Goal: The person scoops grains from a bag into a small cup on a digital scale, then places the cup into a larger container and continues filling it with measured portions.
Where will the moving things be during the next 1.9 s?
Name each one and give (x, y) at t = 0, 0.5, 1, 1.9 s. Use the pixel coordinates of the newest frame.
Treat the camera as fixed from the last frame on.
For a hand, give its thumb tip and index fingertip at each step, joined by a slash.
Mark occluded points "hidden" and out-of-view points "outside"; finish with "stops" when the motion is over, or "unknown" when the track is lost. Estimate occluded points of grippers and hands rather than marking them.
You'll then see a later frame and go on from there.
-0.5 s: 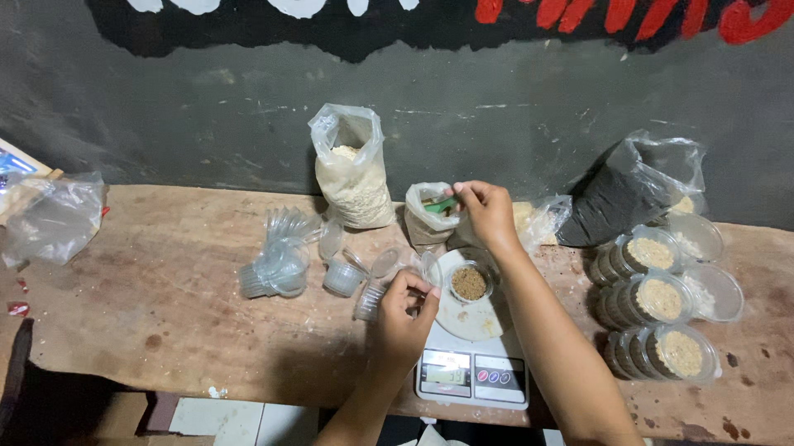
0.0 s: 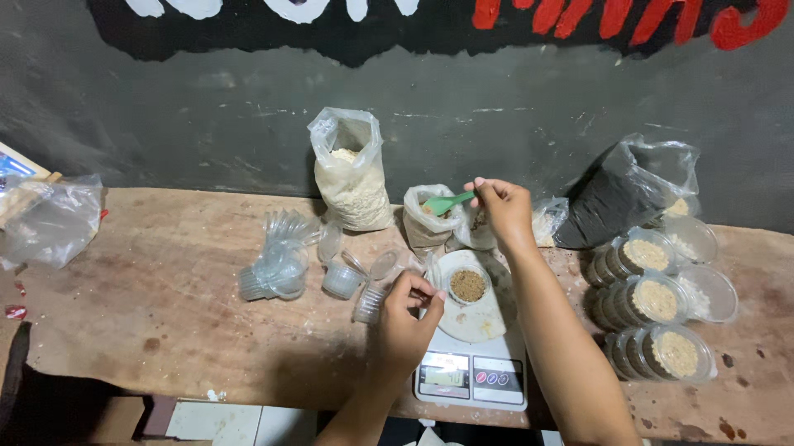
green plastic spoon: (444, 203) (486, 233) (495, 274) (472, 288)
right hand: (478, 178)/(465, 185) (525, 214)/(509, 216) (519, 271)/(515, 264) (494, 289)/(487, 288)

